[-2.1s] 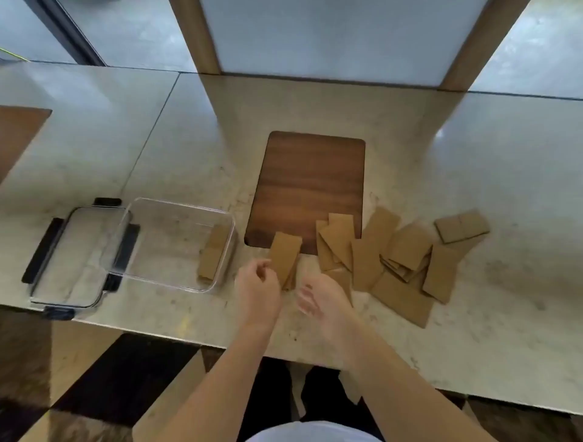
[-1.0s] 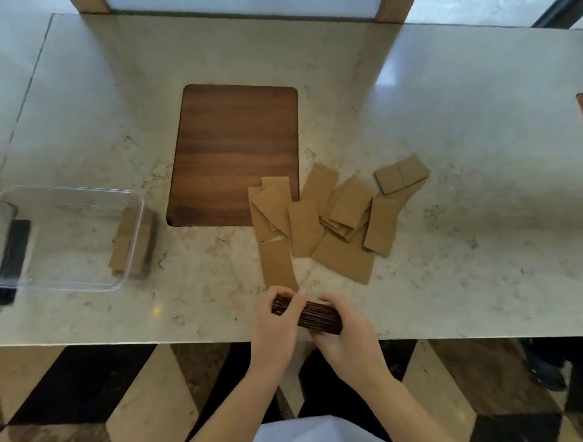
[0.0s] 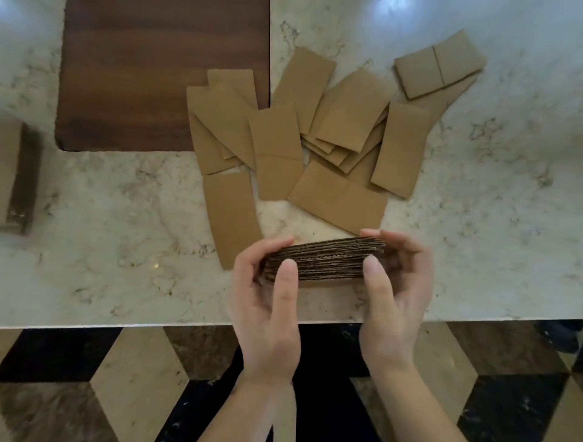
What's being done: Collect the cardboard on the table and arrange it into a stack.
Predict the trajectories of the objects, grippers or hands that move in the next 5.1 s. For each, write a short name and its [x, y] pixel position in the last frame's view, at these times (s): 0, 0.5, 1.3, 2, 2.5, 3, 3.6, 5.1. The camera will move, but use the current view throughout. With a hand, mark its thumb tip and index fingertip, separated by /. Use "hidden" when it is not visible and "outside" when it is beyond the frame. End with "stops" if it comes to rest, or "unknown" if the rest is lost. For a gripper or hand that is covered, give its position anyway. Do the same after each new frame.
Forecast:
stack of cardboard sleeves: [325, 260] [328, 277] [334, 272] [330, 274] [332, 271] [331, 277] [330, 280] [327, 287]
small pile of cardboard sleeves: [351, 114] [351, 114] [354, 130] [336, 213] hidden hidden hidden hidden
bunch of flat cardboard sleeves: [339, 197] [339, 197] [339, 197] [339, 197] [339, 197] [339, 197] [339, 197] [319, 248]
left hand: [282, 256]/[283, 239] [288, 251]/[302, 251] [290, 246]/[310, 255] [296, 247]/[268, 208] [283, 247]/[293, 229] [292, 243]/[297, 242] [274, 248]/[299, 246] [287, 257]/[295, 221]
right hand: [369, 256]/[378, 234] [366, 253]/[355, 247] [365, 159]/[347, 100] [362, 222]/[359, 219] [377, 204]/[360, 198] [363, 261]/[365, 237] [381, 226]/[372, 234] [332, 254]/[303, 237]

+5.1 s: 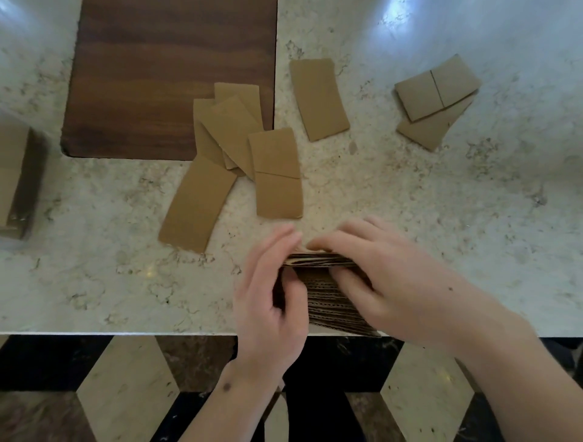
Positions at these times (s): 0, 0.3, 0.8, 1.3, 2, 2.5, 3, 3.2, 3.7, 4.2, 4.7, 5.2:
stack of cardboard sleeves: [326, 299] [325, 284] [289, 272] [256, 280] [267, 281] [269, 280] [273, 281] [275, 281] [274, 279] [271, 269] [267, 259] [282, 256]
bunch of overlapping cardboard sleeves: [276, 173] [276, 173] [276, 173] [276, 173] [279, 135] [249, 125] [266, 209] [258, 216] [278, 237] hidden hidden hidden
left hand: [286, 267]/[296, 232] [282, 250]/[296, 238] [242, 235]/[259, 232] [209, 253]/[231, 245] [211, 255]/[233, 249] [212, 256]/[235, 250] [215, 254]/[219, 221] [217, 252]/[215, 213] [215, 253]/[239, 235] [235, 237]/[238, 232] [222, 243]/[244, 232] [239, 234]/[249, 217]
right hand: [331, 265]/[303, 247] [365, 282]/[361, 231] [323, 243]/[315, 241] [284, 243]/[273, 248] [260, 128]/[282, 143] [221, 123]/[268, 105] [281, 223]/[279, 219] [279, 217]/[263, 214] [325, 213]/[307, 183] [301, 240]/[299, 195] [291, 231]/[290, 220] [316, 233]/[310, 220]

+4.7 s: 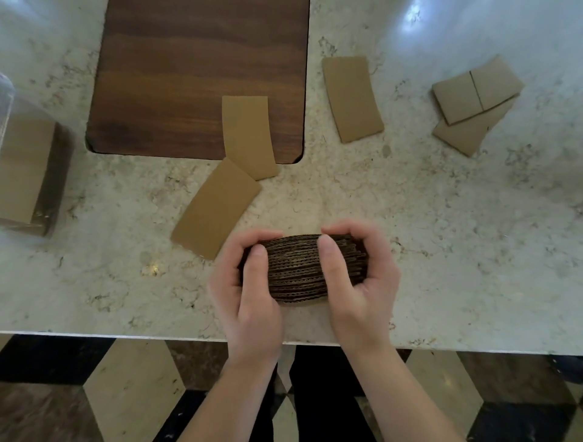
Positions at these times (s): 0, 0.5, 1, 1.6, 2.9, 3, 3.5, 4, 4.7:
stack of cardboard sleeves: [302, 267] [318, 264] [318, 275] [321, 265] [320, 270] [319, 270] [324, 256] [326, 251] [342, 244]
brown cardboard sleeve: [216, 208] [216, 208] [216, 208] [267, 134] [314, 202] [307, 208] hidden hidden hidden
brown cardboard sleeve: [248, 136] [248, 136] [248, 136] [248, 136] [292, 193] [290, 204] hidden hidden hidden
brown cardboard sleeve: [353, 98] [353, 98] [353, 98] [353, 98] [304, 184] [303, 201] hidden hidden hidden
left hand: [254, 249]/[280, 238] [274, 240]/[284, 222] [285, 226]/[294, 233] [282, 227]/[297, 230] [290, 231]/[278, 218] [292, 232]/[252, 194] [279, 222]/[287, 204] [271, 227]/[290, 216] [275, 223]/[294, 202]
right hand: [329, 238]/[327, 227] [355, 241]/[347, 228] [259, 189]/[245, 156] [258, 118]/[267, 124] [334, 210]/[332, 197] [328, 215]/[325, 206] [370, 224]/[358, 184] [330, 281]/[368, 201] [390, 227]/[394, 187]

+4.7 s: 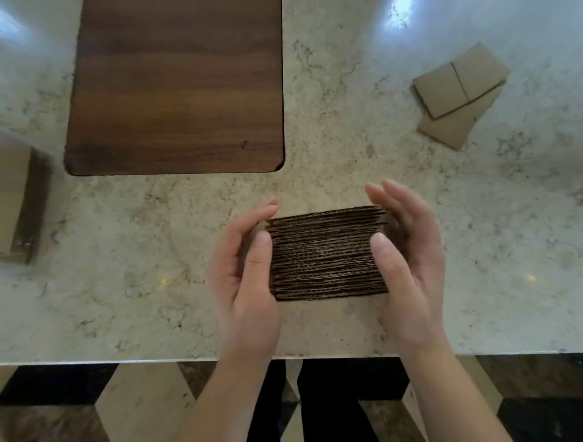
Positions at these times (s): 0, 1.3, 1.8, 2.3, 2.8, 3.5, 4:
stack of cardboard sleeves: [326, 252] [334, 256] [328, 260] [336, 247] [322, 244] [320, 242] [323, 235]
pair of cardboard sleeves: [460, 92] [425, 118] [289, 204] hidden hidden hidden hidden
left hand: [256, 235]/[273, 212] [294, 213]/[302, 205] [291, 214]/[277, 174] [300, 206]/[307, 203] [268, 225]/[284, 203] [274, 225]/[277, 194] [311, 281]/[294, 192]
right hand: [375, 231]/[377, 188] [427, 134]/[457, 129] [307, 188]/[300, 192] [378, 281]/[403, 226] [365, 221]/[372, 195] [346, 230]/[363, 179] [339, 265]/[344, 188]

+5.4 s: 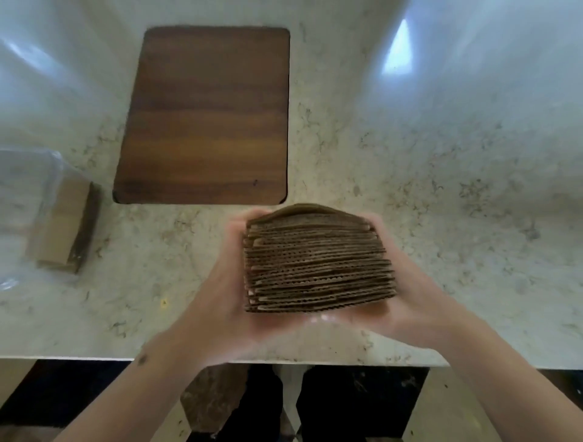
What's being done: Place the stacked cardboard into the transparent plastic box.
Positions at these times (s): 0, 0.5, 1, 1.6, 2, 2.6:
stack of cardboard sleeves: [317, 262] [224, 287] hidden hidden hidden hidden
left hand: [329, 312]/[281, 214] [259, 407]/[188, 230] unknown
right hand: [317, 303]/[331, 220] [247, 424]/[234, 233] unknown

